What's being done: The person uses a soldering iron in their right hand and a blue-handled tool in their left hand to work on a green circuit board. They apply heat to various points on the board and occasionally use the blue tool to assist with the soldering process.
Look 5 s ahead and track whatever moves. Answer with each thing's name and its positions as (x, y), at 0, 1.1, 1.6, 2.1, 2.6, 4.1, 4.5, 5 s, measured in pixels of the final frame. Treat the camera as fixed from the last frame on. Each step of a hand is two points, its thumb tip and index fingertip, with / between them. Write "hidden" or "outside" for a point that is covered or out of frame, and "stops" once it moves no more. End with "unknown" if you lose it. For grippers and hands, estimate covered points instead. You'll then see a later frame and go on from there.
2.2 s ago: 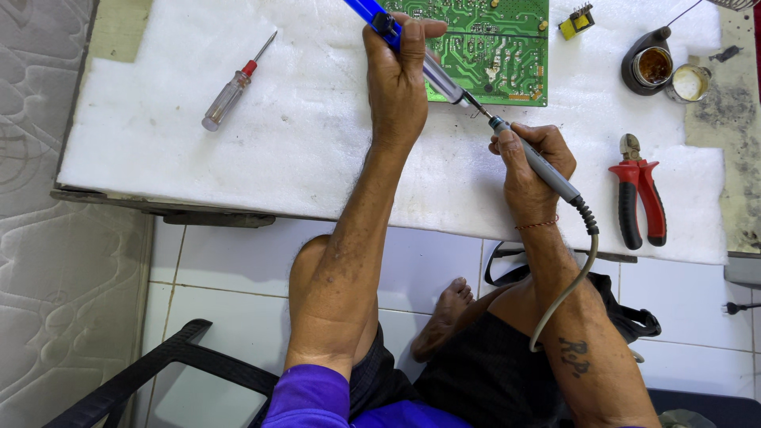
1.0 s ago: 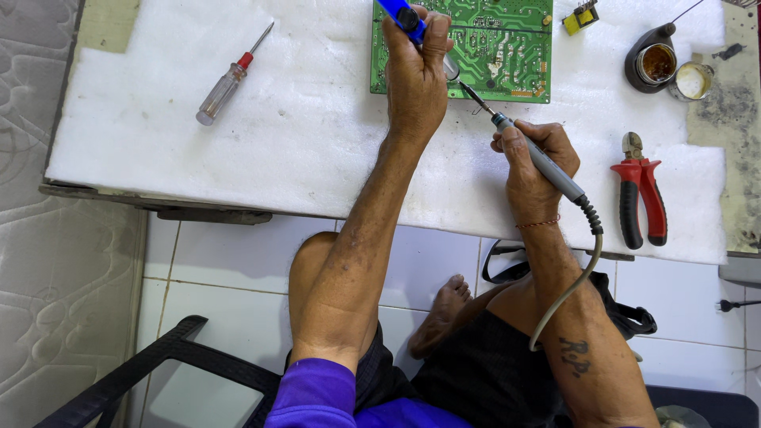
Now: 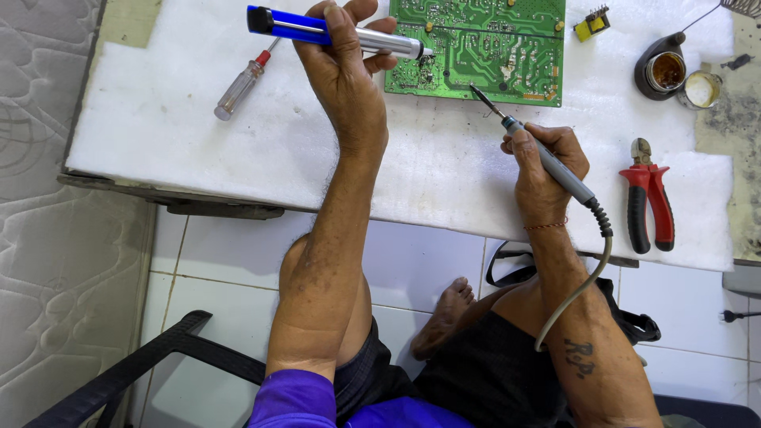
blue and silver desoldering pump: (340, 36) (337, 40) (356, 44) (388, 41) (420, 37) (447, 48) (442, 45) (431, 44)
left hand: (334, 18)/(339, 8) (333, 21)/(339, 17) (357, 24)/(362, 20) (400, 27)/(394, 20) (434, 27)/(424, 17) (466, 35)/(451, 28) (460, 32)/(446, 24) (429, 26)/(421, 8)

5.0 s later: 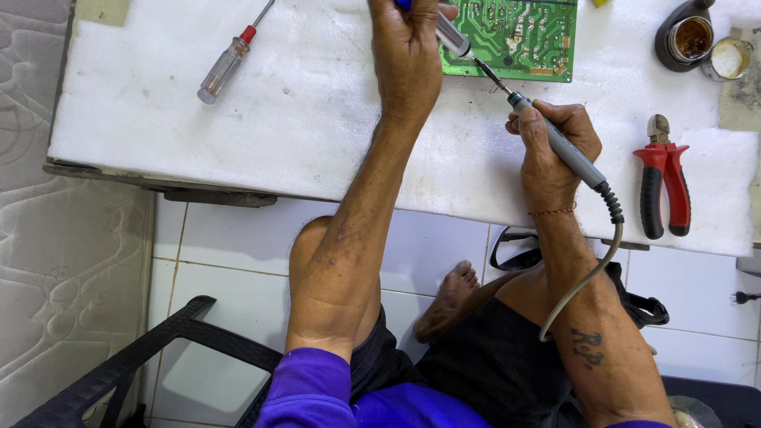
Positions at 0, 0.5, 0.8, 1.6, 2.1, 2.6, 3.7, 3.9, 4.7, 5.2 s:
blue and silver desoldering pump: (426, 14) (391, 48) (386, 52) (436, 14) (438, 13) (441, 13) (442, 11) (446, 14) (443, 12) (370, 4)
left hand: outside outside/(395, 29) outside/(392, 25) outside outside outside outside outside (465, 3)/outside outside

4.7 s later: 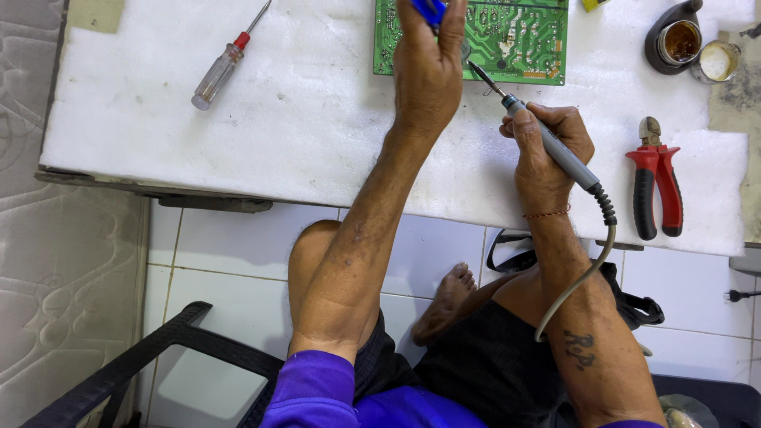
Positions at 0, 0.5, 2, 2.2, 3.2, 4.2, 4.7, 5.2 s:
blue and silver desoldering pump: (436, 18) (364, 11) (412, 25) (411, 24) (404, 26) (404, 24) stops
left hand: (458, 9)/outside (380, 1)/outside (433, 11)/(419, 5) (432, 10)/(416, 4) (411, 5)/outside (410, 3)/outside stops

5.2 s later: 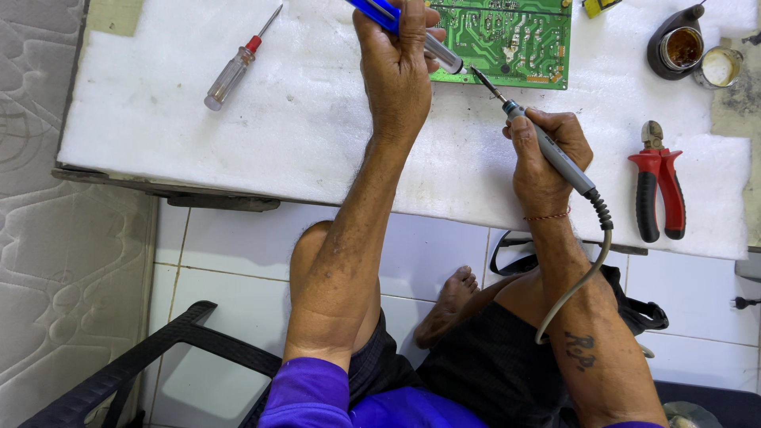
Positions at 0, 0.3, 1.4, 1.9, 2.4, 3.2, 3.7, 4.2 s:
blue and silver desoldering pump: (405, 27) (404, 28) (403, 27) (406, 27) (406, 27) (388, 48) (359, 105) (395, 120)
left hand: (414, 6)/outside (414, 8)/(404, 3) (412, 9)/(403, 2) (415, 7)/(403, 1) (413, 8)/outside (372, 12)/outside (314, 35)/(350, 70) (356, 39)/(375, 63)

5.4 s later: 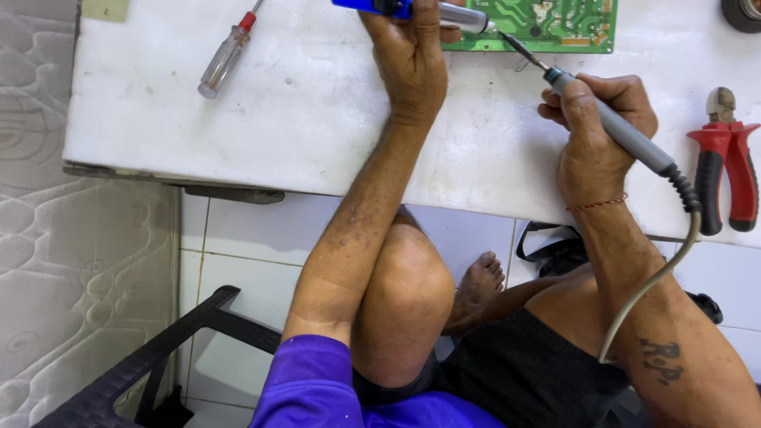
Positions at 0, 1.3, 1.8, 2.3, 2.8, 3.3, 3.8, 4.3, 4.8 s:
grey soldering iron: (604, 115) (600, 121) (597, 122) (589, 127) (594, 122) (596, 121) (611, 120) (613, 120) (617, 144)
blue and silver desoldering pump: (413, 10) (428, 19) (427, 18) (432, 17) (430, 17) (432, 16) (438, 17) (456, 21) (317, 239)
left hand: (423, 2)/outside (440, 5)/outside (442, 7)/outside (451, 9)/outside (450, 9)/outside (448, 6)/outside (462, 15)/outside (476, 17)/outside (297, 239)/(301, 209)
right hand: (571, 82)/(578, 87) (567, 88)/(574, 88) (565, 90)/(572, 91) (555, 96)/(567, 95) (559, 91)/(568, 90) (563, 89)/(570, 89) (582, 85)/(586, 84) (583, 84)/(586, 85) (583, 109)/(599, 94)

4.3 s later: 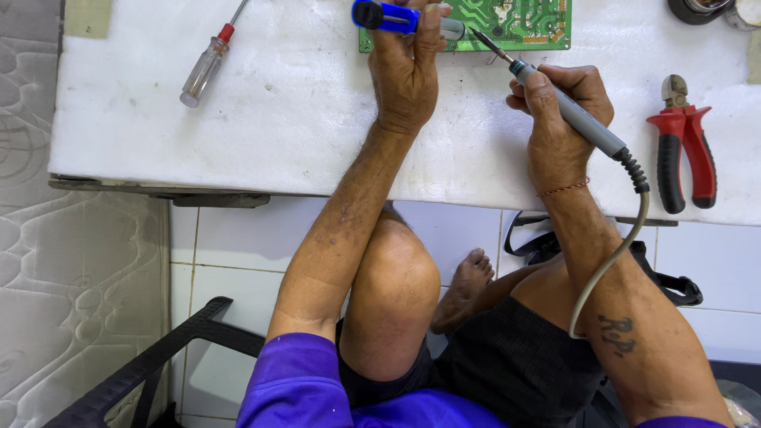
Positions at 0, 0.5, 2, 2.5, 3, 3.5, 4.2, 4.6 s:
grey soldering iron: (565, 106) (567, 126) outside (664, 7) (615, 41) (583, 61) (583, 51) (583, 51)
blue and silver desoldering pump: (413, 23) (291, 236) outside (389, 18) (422, 51) (396, 53) (346, 48) (355, 54)
left hand: (431, 18)/outside (271, 236)/(274, 207) outside outside (454, 29)/(446, 38) (419, 15)/(412, 24) (360, 17)/(341, 15) (370, 30)/(362, 31)
right hand: (535, 74)/(538, 75) (533, 95)/(547, 81) outside outside (579, 14)/outside (544, 40)/outside (549, 41)/outside (548, 42)/outside

